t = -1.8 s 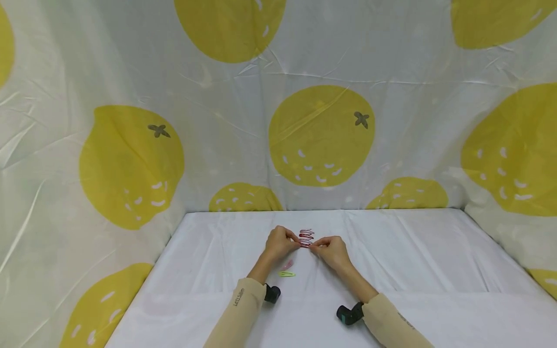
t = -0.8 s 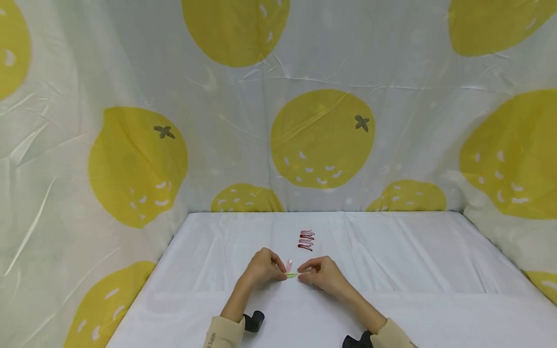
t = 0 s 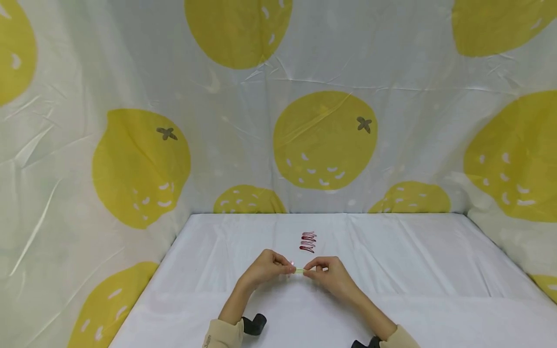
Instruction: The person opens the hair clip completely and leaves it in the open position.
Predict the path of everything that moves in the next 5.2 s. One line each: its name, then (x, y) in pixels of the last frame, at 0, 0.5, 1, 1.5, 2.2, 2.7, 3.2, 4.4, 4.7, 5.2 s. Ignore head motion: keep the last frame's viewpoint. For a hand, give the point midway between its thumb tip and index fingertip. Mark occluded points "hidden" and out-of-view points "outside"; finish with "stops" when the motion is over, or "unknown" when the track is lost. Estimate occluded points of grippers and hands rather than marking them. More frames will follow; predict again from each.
light green hair clip: (299, 271) (301, 267) (302, 265) (301, 265) (302, 265) (304, 266) (307, 262) stops
left hand: (288, 272) (290, 271) (291, 268) (293, 267) (293, 269) (294, 269) (296, 264) stops
right hand: (298, 274) (299, 268) (301, 268) (302, 267) (302, 268) (305, 270) (306, 265) stops

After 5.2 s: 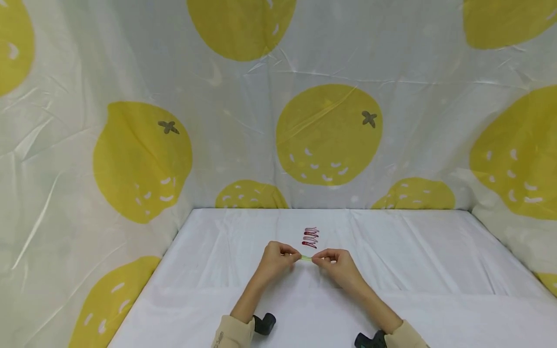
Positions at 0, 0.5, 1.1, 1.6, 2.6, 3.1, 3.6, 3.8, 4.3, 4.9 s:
left hand: (295, 259) (296, 254) (296, 252) (297, 250) (288, 251) (281, 268) (285, 267) (287, 267) (288, 272) (287, 275)
right hand: (307, 261) (310, 256) (310, 255) (309, 253) (310, 253) (312, 265) (301, 270) (295, 270) (290, 273) (299, 275)

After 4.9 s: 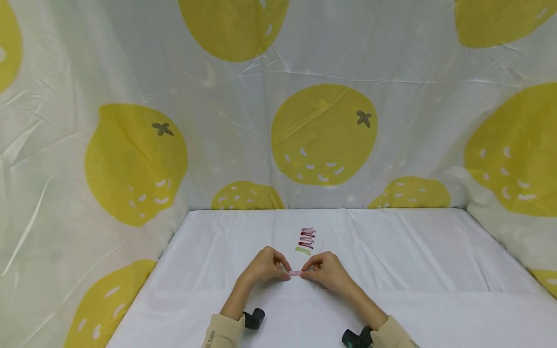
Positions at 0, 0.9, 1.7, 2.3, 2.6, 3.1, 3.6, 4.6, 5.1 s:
pink hair clip: (295, 274) (296, 268) (295, 264) (297, 274) (299, 269) (301, 258) (301, 254) (301, 260) (303, 259)
left hand: (284, 276) (289, 262) (289, 260) (292, 274) (292, 276) (289, 262) (291, 256) (290, 261) (293, 261)
right hand: (296, 275) (294, 275) (293, 272) (293, 265) (298, 261) (302, 260) stops

